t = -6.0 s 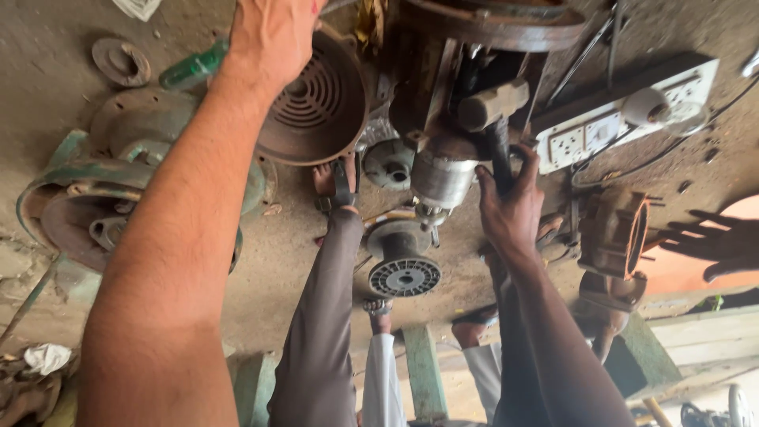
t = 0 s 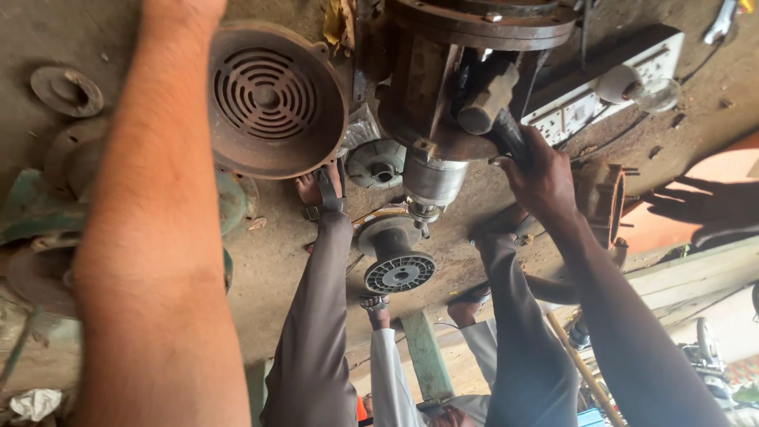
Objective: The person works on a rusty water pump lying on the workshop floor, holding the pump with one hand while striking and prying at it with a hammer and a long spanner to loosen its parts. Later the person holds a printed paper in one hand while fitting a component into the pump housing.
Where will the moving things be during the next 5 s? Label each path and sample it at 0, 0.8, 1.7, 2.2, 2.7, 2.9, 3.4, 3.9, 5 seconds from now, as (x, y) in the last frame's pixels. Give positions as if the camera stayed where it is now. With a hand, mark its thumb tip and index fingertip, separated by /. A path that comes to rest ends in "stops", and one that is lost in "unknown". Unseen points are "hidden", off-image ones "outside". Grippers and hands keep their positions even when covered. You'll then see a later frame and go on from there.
sledge hammer with black handle: (496, 113) (482, 126) (450, 225) (433, 245) (436, 269) (449, 315) outside outside (440, 93)
long offset ring spanner: hidden hidden hidden (512, 174) (542, 204) (561, 224) outside outside (710, 32)
right hand: (498, 162)/(516, 132) (486, 162)/(508, 119) (506, 180)/(543, 165) (505, 176)/(528, 162) (519, 179)/(532, 173) (558, 222)/(560, 210) outside outside outside

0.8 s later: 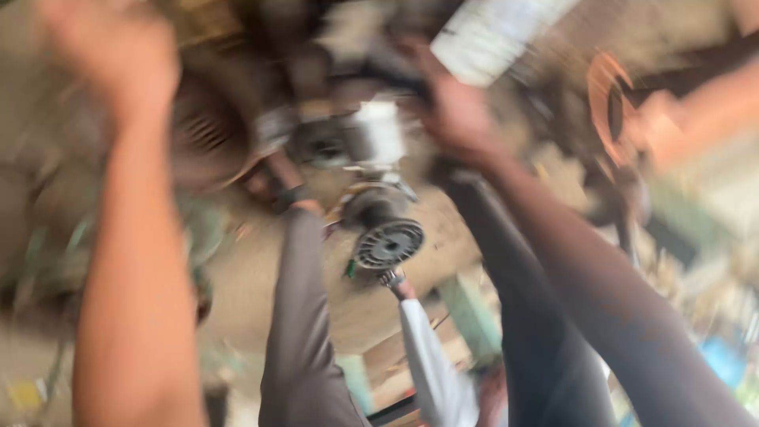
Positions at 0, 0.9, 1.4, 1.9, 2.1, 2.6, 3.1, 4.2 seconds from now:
sledge hammer with black handle: (385, 69) (368, 183) (362, 209) (380, 232) (389, 275) outside outside (172, 53)
long offset ring spanner: hidden hidden (489, 107) (514, 131) (531, 146) outside outside outside
right hand: (404, 106)/(412, 51) (485, 116)/(523, 87) (483, 112)/(503, 88) (486, 111)/(499, 99) (528, 145)/(523, 132) outside outside outside

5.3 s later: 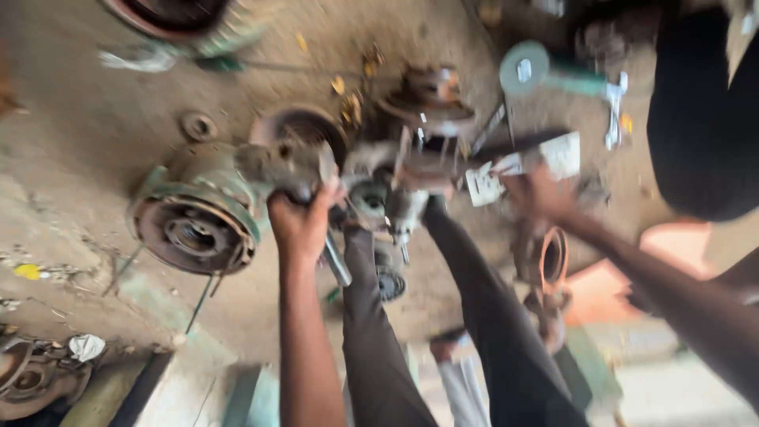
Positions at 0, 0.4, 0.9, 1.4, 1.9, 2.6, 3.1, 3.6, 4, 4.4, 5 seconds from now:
sledge hammer with black handle: (302, 190) (363, 245) (360, 234) (363, 225) (350, 232) (351, 232) (351, 232) (338, 233) (348, 224) (369, 218) (381, 210)
long offset ring spanner: (498, 160) (557, 62) (548, 45) hidden hidden hidden hidden hidden (417, 19) (571, 53) (547, 96)
left hand: (334, 186)/(327, 177) (387, 236)/(381, 221) (382, 225)/(381, 212) (383, 219)/(384, 205) (365, 221)/(371, 209) (367, 224)/(371, 213) (368, 225)/(373, 213) (361, 227)/(363, 215) (373, 219)/(375, 209) (391, 210)/(386, 211) (402, 208)/(391, 210)
right hand: (499, 165)/(510, 174) (542, 54)/(555, 72) (531, 68)/(530, 46) (417, 72)/(413, 57) (343, 104)/(340, 94) (336, 111)/(333, 105) (349, 82)/(345, 77) unknown

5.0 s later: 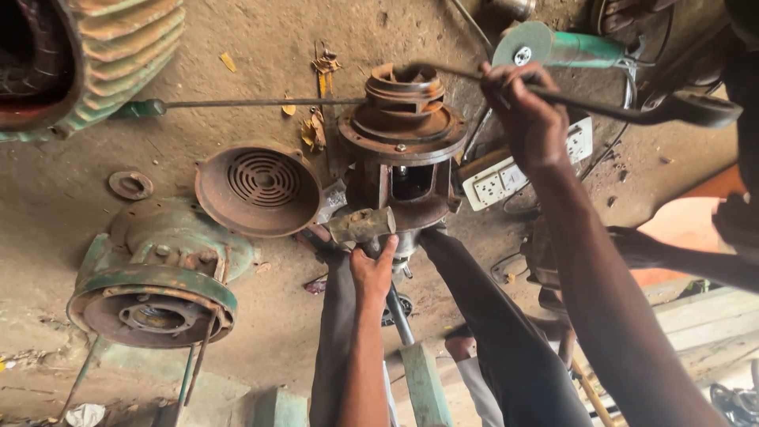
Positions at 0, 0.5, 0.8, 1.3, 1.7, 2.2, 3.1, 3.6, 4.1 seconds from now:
sledge hammer with black handle: (370, 243) (384, 233) (383, 234) (387, 232) (383, 232) (381, 229) (370, 232) stops
long offset ring spanner: (563, 98) (426, 116) (280, 79) (294, 82) (287, 80) (299, 101) (564, 79) (418, 119) (275, 85)
left hand: (394, 238)/(382, 238) (404, 231)/(393, 232) (405, 230)/(397, 230) (407, 229)/(399, 231) (405, 230)/(395, 233) (403, 228)/(394, 228) (395, 230)/(382, 232) (395, 228)/(384, 226) (399, 227)/(393, 226)
right hand: (517, 84)/(515, 88) (403, 109)/(404, 97) (311, 83)/(291, 63) (330, 89)/(307, 71) (322, 88)/(302, 73) (331, 93)/(318, 83) (574, 49)/(549, 71) (392, 105)/(391, 96) (274, 88)/(279, 73)

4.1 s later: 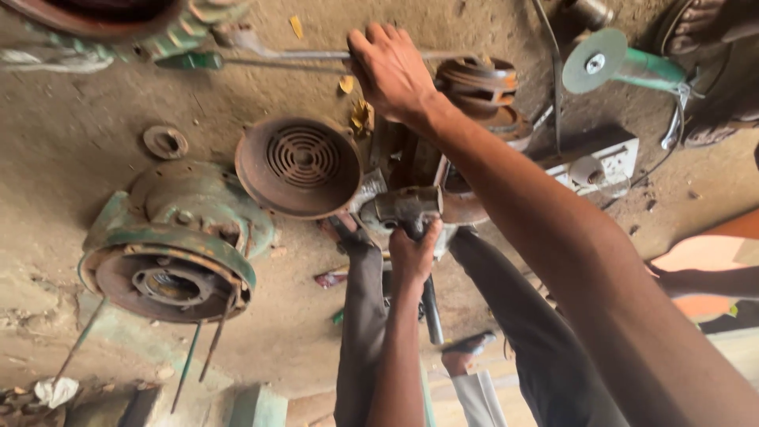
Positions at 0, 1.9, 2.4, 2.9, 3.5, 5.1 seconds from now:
left hand: (439, 222)/(429, 222) (441, 225)/(429, 227) (441, 224)/(425, 233) (441, 220)/(428, 227) (442, 220)/(431, 226) (449, 221)/(435, 236)

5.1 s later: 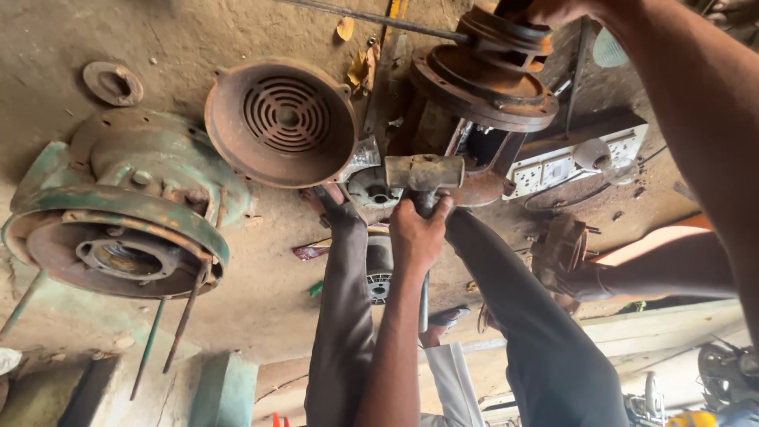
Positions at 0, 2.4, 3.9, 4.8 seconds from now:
sledge hammer with black handle: (423, 193) (407, 198) (430, 184) (415, 180)
left hand: (449, 200)/(432, 215) (434, 202)/(412, 207) (452, 191)/(433, 188) (448, 186)/(421, 190)
right hand: (510, 23)/(515, 12) outside unknown

